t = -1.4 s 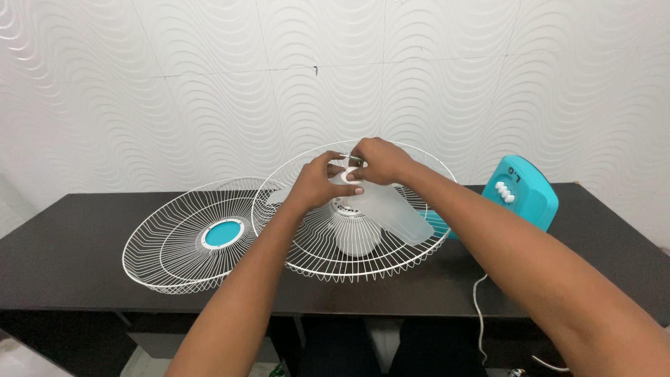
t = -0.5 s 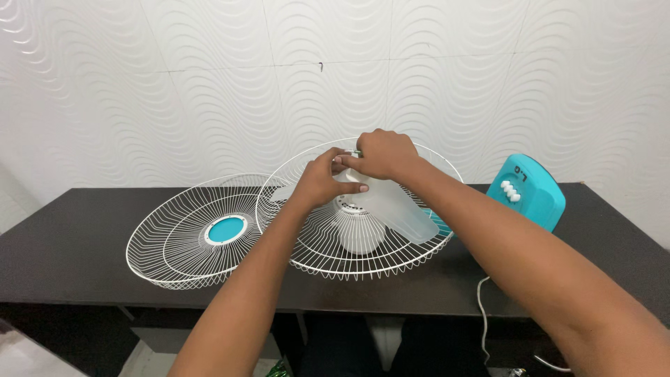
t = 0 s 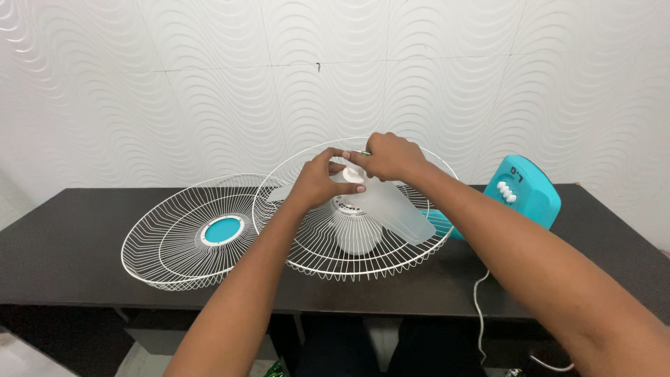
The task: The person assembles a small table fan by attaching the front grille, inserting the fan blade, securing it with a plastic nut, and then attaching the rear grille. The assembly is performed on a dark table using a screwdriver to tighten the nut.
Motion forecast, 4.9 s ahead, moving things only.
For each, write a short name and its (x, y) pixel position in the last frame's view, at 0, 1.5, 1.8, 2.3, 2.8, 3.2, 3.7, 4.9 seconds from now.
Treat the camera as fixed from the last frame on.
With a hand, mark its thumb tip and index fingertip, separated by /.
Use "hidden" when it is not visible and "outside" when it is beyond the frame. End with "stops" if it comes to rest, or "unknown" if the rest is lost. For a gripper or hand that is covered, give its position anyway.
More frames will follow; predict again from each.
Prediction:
right hand: (344, 156)/(376, 173) (357, 178)/(354, 161) (361, 174)/(351, 163) (365, 178)/(353, 160) (342, 160)/(369, 159) (361, 179)/(356, 161) (359, 175)/(363, 161) (365, 178)/(347, 161)

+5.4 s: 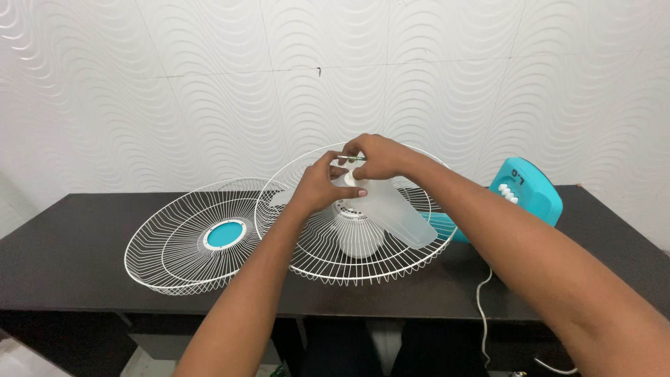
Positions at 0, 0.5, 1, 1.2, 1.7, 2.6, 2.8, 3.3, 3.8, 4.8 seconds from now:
small green screwdriver: (357, 158) (357, 155) (362, 160) (359, 164) (374, 149) (377, 169) (379, 169) (380, 174) stops
left hand: (365, 196)/(346, 158) (365, 197)/(345, 157) (364, 197)/(344, 156) (365, 197)/(345, 156) (364, 186)/(345, 167) (360, 176)/(351, 171) (366, 179)/(342, 176) (363, 177)/(357, 166) (371, 179)/(341, 177) (359, 180)/(359, 158)
right hand: (358, 178)/(349, 158) (358, 178)/(360, 163) (359, 178)/(357, 163) (354, 181)/(357, 165) (360, 154)/(376, 162) (361, 196)/(373, 173) (363, 198)/(372, 175) (366, 204)/(369, 175) stops

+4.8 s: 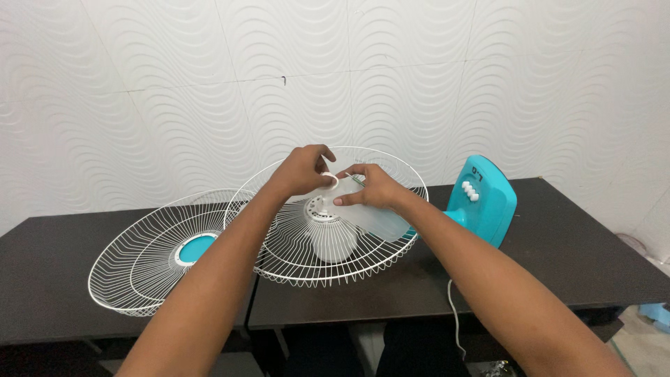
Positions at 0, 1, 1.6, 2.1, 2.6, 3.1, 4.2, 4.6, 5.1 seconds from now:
left hand: (332, 183)/(331, 162) (325, 187)/(334, 176) (330, 166)/(325, 169) (333, 174)/(324, 172) (330, 186)/(329, 177) (333, 185)/(326, 176) (324, 184)/(330, 177) (331, 180)/(337, 169) (333, 181)/(329, 168)

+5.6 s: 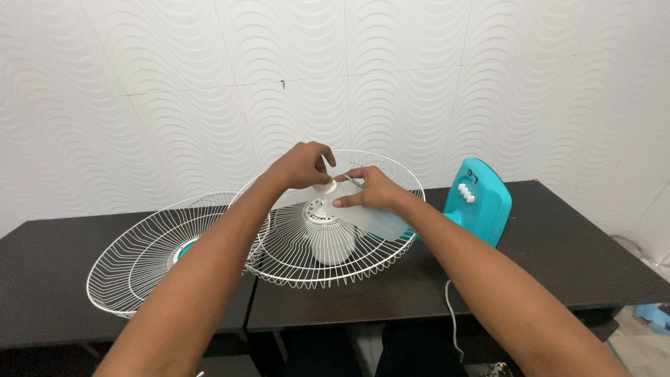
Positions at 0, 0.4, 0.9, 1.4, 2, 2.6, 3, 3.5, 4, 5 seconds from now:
small green screwdriver: (354, 182) (354, 182) (352, 181) (334, 165) (323, 166) (321, 171) (318, 169) (335, 157) (329, 169) (326, 158)
left hand: (326, 184)/(329, 167) (325, 187)/(330, 167) (320, 187)/(334, 170) (323, 201)/(313, 170) (326, 203)/(313, 176) (327, 204)/(314, 181) (328, 204)/(313, 183) (329, 204)/(321, 183) stops
right hand: (336, 208)/(337, 182) (336, 209)/(337, 183) (336, 209)/(337, 183) (330, 183)/(323, 168) (326, 188)/(336, 172) (334, 185)/(325, 174) (314, 177)/(340, 172) (320, 167)/(350, 174) (338, 185)/(323, 170) (328, 179)/(318, 162)

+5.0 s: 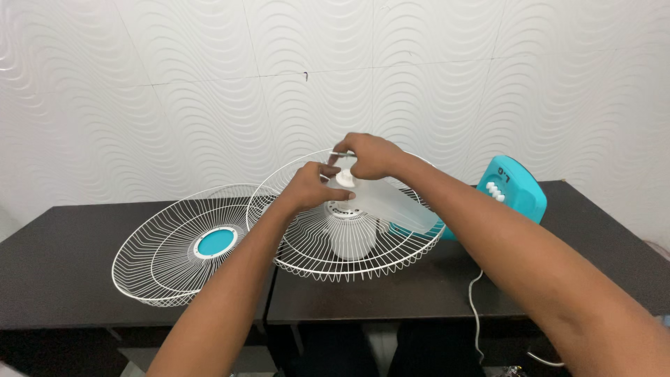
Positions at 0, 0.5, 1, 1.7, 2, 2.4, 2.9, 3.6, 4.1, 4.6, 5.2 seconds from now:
right hand: (348, 175)/(338, 158) (351, 183)/(350, 169) (346, 183)/(350, 170) (357, 182)/(344, 166) (348, 181)/(346, 166) (349, 183)/(348, 165) (352, 184)/(349, 167) (352, 182)/(353, 168) (351, 179)/(342, 166) (352, 179)/(360, 167) (348, 183)/(346, 167)

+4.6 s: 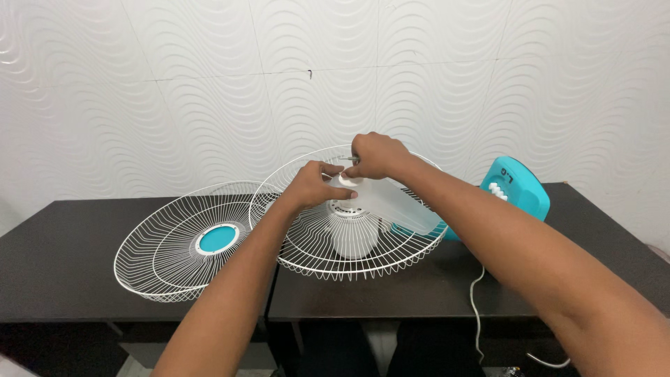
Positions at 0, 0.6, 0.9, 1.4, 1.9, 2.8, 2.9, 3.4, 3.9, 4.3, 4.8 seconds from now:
right hand: (356, 178)/(363, 166) (351, 182)/(350, 166) (353, 182)/(343, 172) (352, 179)/(358, 164) (355, 181)/(351, 166) (353, 185)/(355, 170) (354, 184)/(352, 169) (346, 181)/(361, 171) (342, 179)/(365, 171) (341, 183)/(359, 176) (344, 187)/(351, 174)

